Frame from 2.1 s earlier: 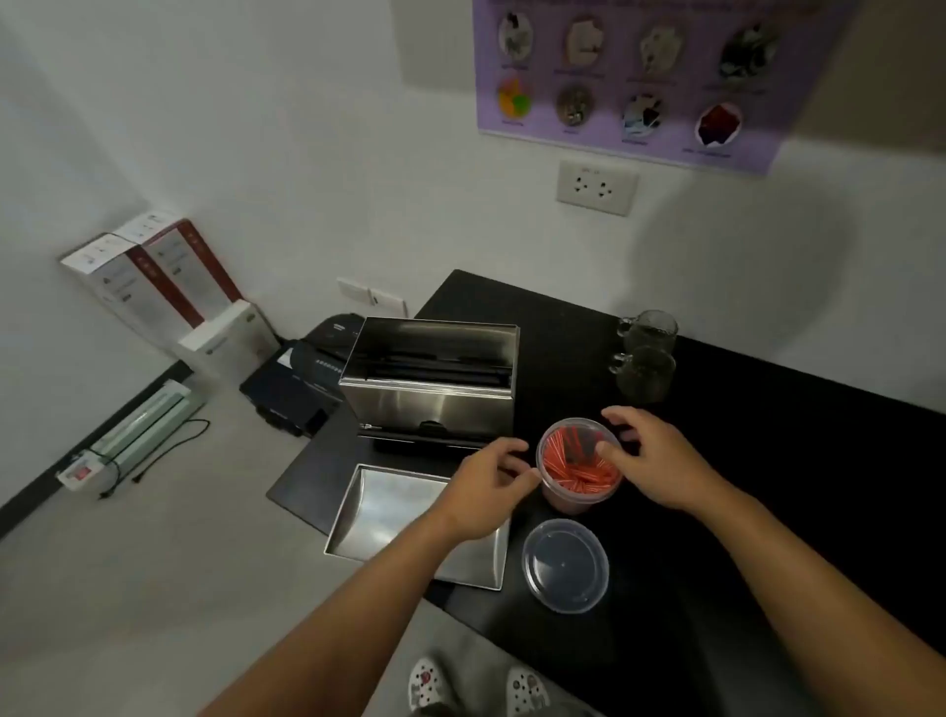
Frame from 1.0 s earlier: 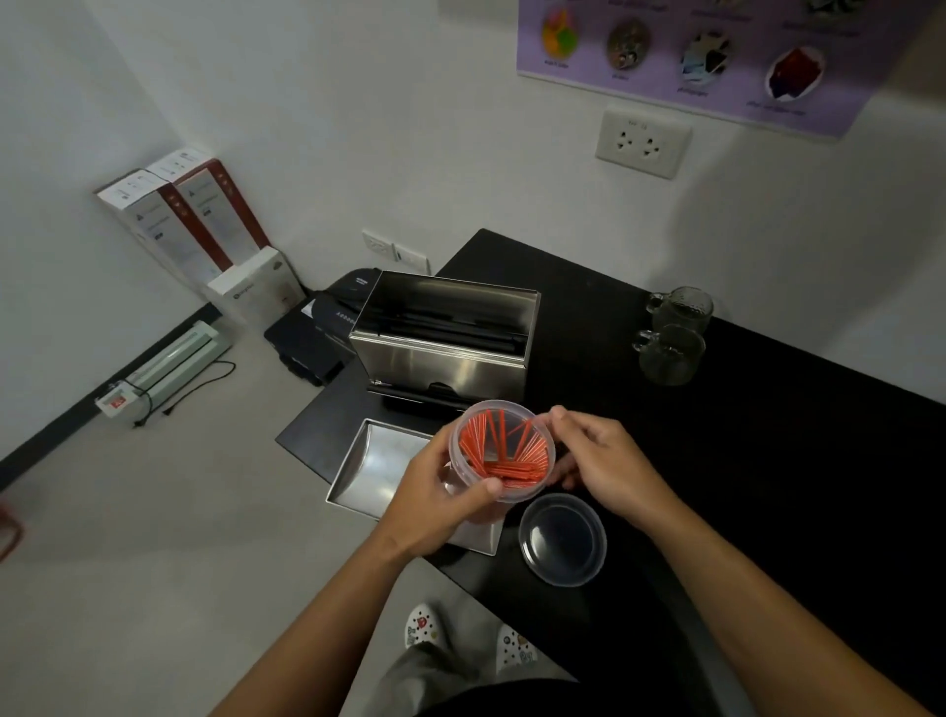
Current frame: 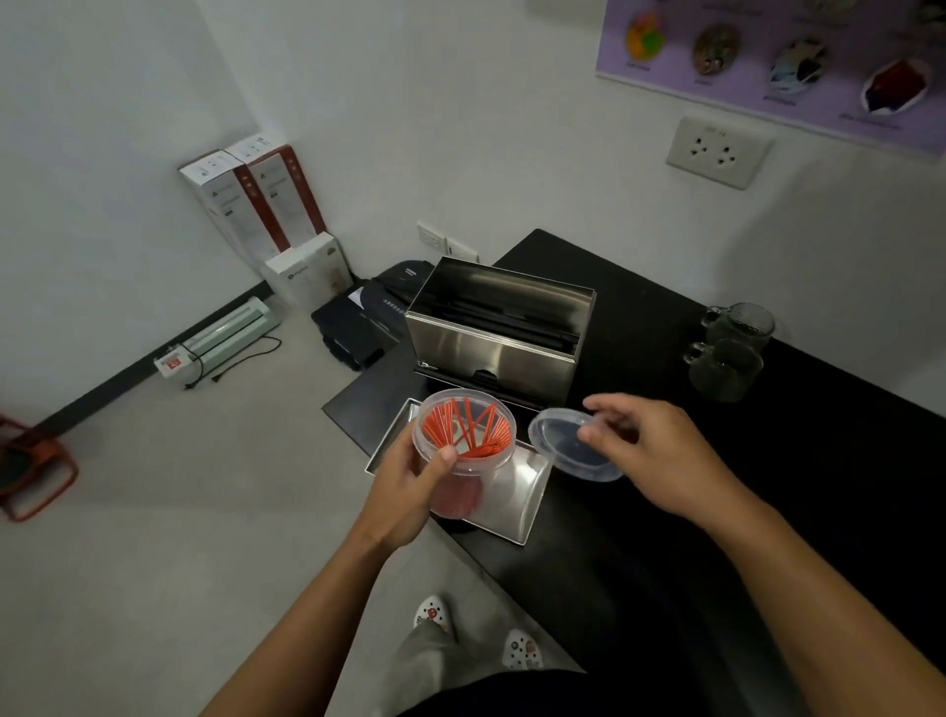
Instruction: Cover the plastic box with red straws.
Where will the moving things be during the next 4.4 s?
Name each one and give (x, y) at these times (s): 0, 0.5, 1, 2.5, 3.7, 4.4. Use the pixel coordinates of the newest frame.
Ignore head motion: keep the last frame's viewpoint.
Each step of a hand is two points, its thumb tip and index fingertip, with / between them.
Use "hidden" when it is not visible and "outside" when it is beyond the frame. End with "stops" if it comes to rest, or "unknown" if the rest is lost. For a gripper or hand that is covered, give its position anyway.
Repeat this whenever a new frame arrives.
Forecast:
clear plastic tub of red straws: (463, 451) (432, 432) (448, 432) (444, 408) (449, 414) (454, 403)
round clear plastic lid: (576, 444) (471, 381) (468, 392) (480, 383) (487, 389) (482, 377)
left hand: (459, 438)/(457, 415) (413, 380)/(445, 365) (391, 361)/(466, 373) (422, 369)/(458, 384) (429, 360)/(470, 395) (415, 363)/(456, 384)
right hand: (582, 428)/(579, 399) (480, 419)/(476, 397) (455, 403)/(472, 391) (458, 395)/(470, 313) (466, 411)/(466, 321) (475, 349)/(468, 307)

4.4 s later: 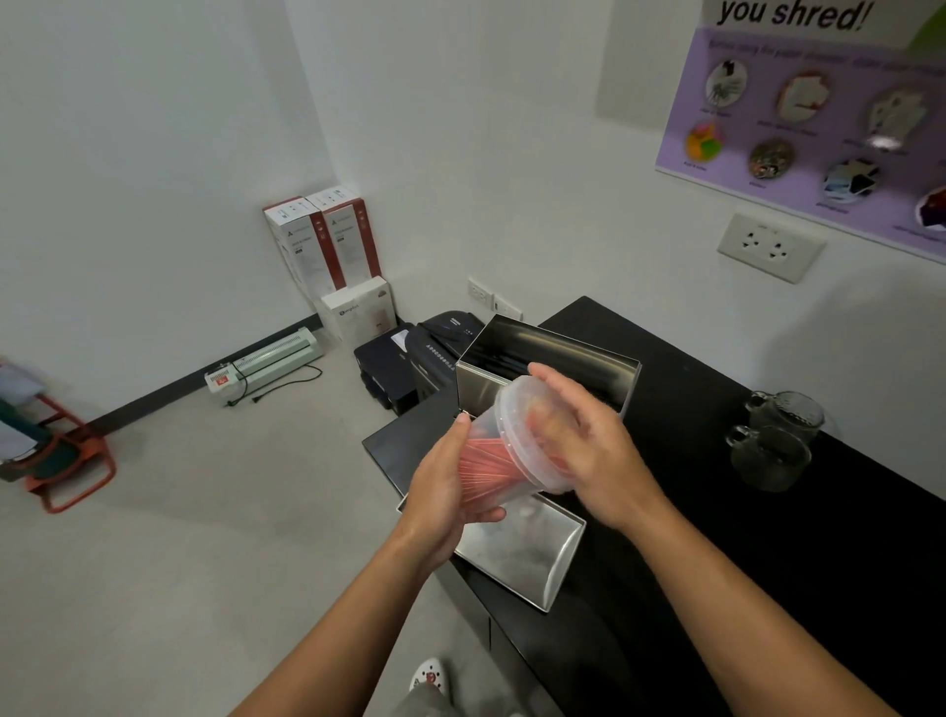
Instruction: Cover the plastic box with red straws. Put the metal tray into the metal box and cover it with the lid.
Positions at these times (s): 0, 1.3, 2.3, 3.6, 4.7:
clear plastic tub of red straws: (506, 454) (528, 439) (626, 484) (682, 531) (682, 531)
round clear plastic lid: (540, 433) (533, 422) (631, 476) (694, 523) (694, 523)
curved stainless steel lid: (504, 540) (504, 540) (504, 540) (504, 540) (513, 476)
left hand: (470, 411)/(501, 436) (482, 389)/(508, 425) (575, 449)/(602, 453) (510, 457)/(510, 446) (424, 428)/(447, 411)
right hand: (532, 406)/(525, 365) (574, 395)/(555, 417) (676, 436)/(660, 473) (633, 478)/(631, 468) (580, 478)/(592, 449)

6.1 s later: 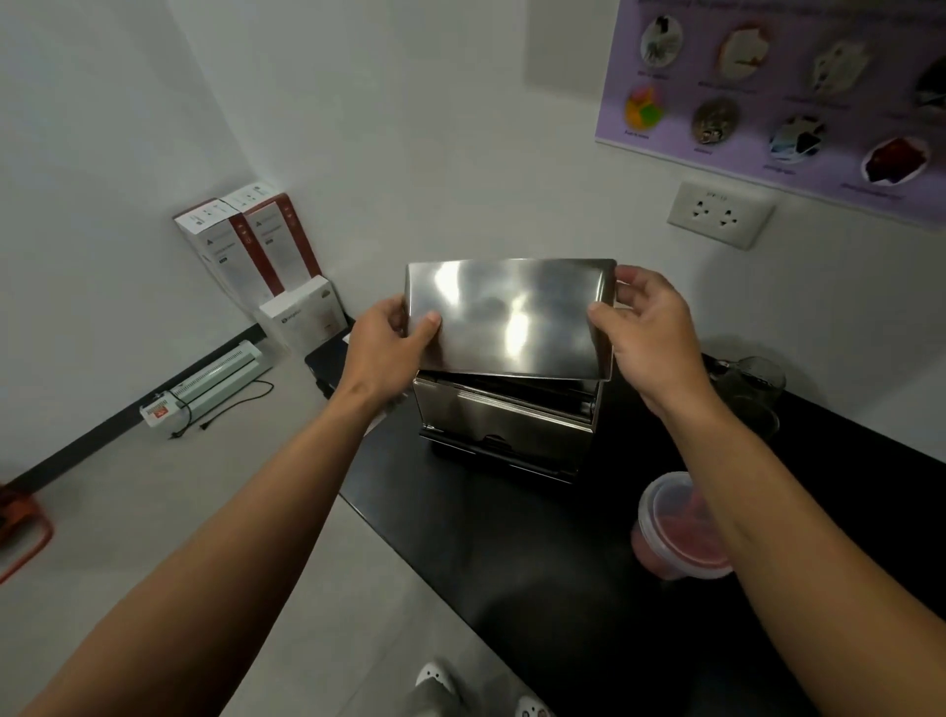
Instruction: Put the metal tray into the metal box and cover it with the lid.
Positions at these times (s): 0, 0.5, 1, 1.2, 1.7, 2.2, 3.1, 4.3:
curved stainless steel lid: (511, 318) (509, 349) (512, 357) (513, 359) stops
left hand: (432, 312)/(427, 295) (451, 336)/(436, 334) (455, 343)/(443, 343) (456, 342)/(443, 336) (458, 343)/(445, 337) (456, 343)/(446, 342) (459, 354)/(445, 343) (560, 403)/(491, 409)
right hand: (592, 308)/(611, 273) (576, 346)/(595, 315) (581, 359)/(603, 331) (582, 363)/(605, 335) (586, 364)/(605, 338) (588, 360)/(597, 343) (589, 348)/(604, 333) (590, 397)/(583, 384)

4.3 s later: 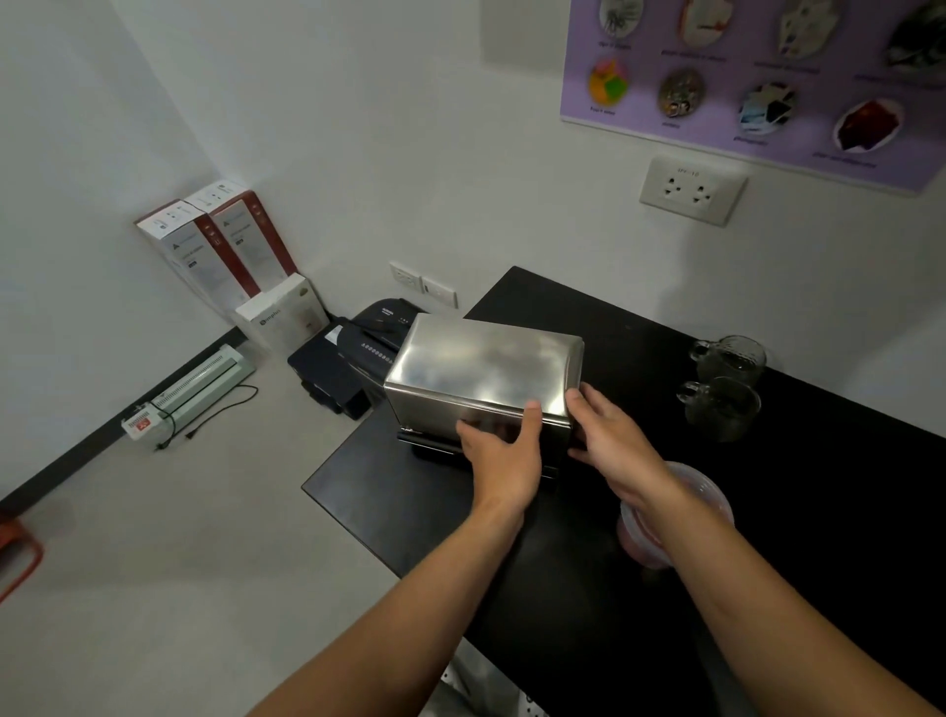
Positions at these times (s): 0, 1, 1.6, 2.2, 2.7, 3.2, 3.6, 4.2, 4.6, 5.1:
curved stainless steel lid: (485, 364) (482, 365) (479, 367) (485, 366) (488, 361) (489, 362) (485, 362) (485, 364) (489, 352) (527, 292)
stainless steel dispenser box: (476, 417) (476, 417) (476, 417) (476, 417) (476, 417) (476, 417) (476, 417) (478, 423) (480, 411) (514, 346)
left hand: (535, 399)/(468, 407) (516, 370)/(476, 334) (501, 369)/(504, 346) (390, 364)/(397, 360) (393, 357)/(407, 332) (393, 356)/(403, 335) (395, 360)/(400, 337) (407, 362)/(415, 365) (418, 346)/(431, 349) (468, 283)/(472, 287)
right hand: (566, 391)/(559, 377) (568, 363)/(577, 338) (557, 362)/(560, 338) (417, 359)/(430, 310) (417, 358)/(431, 325) (425, 364)/(439, 350) (484, 383)/(492, 355) (530, 377)/(581, 375) (534, 374)/(553, 376) (563, 305)/(581, 324)

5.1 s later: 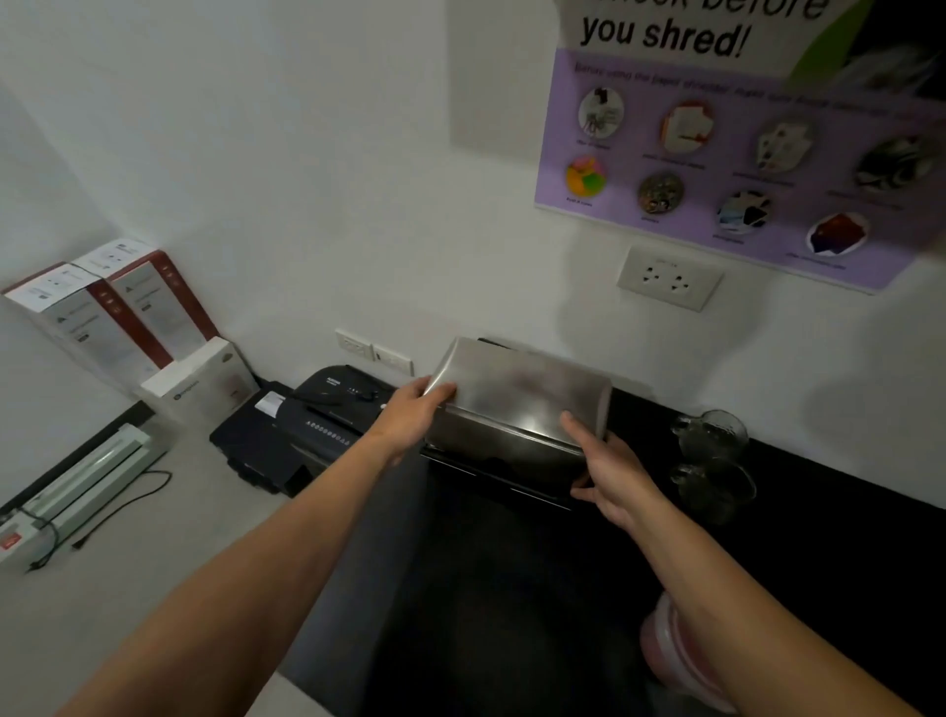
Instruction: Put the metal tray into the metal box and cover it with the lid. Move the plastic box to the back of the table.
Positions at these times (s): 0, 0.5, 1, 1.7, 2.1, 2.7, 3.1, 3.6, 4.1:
clear plastic tub of red straws: (680, 653) (680, 653) (680, 653) (680, 653) (680, 653) (680, 621) (649, 532) (634, 447) (641, 413)
round clear plastic lid: (695, 655) (695, 655) (695, 655) (695, 655) (695, 655) (693, 614) (659, 522) (644, 432) (651, 395)
curved stainless steel lid: (519, 389) (535, 338) stops
stainless steel dispenser box: (507, 446) (523, 390) stops
left hand: (453, 382)/(456, 384) (474, 334)/(478, 341) (478, 325)/(480, 331) (508, 444)/(496, 415) (643, 620)/(627, 564) (711, 686)/(650, 579) (677, 574)/(653, 518) (642, 466)/(623, 426) (642, 423)/(638, 393)
right hand: (564, 407)/(574, 415) (574, 354)/(576, 375) (575, 348)/(583, 371) (701, 493)/(686, 446) (761, 650)/(731, 572) (758, 699)/(734, 588) (702, 573)/(689, 503) (673, 470)/(671, 434) (673, 432)/(669, 403)

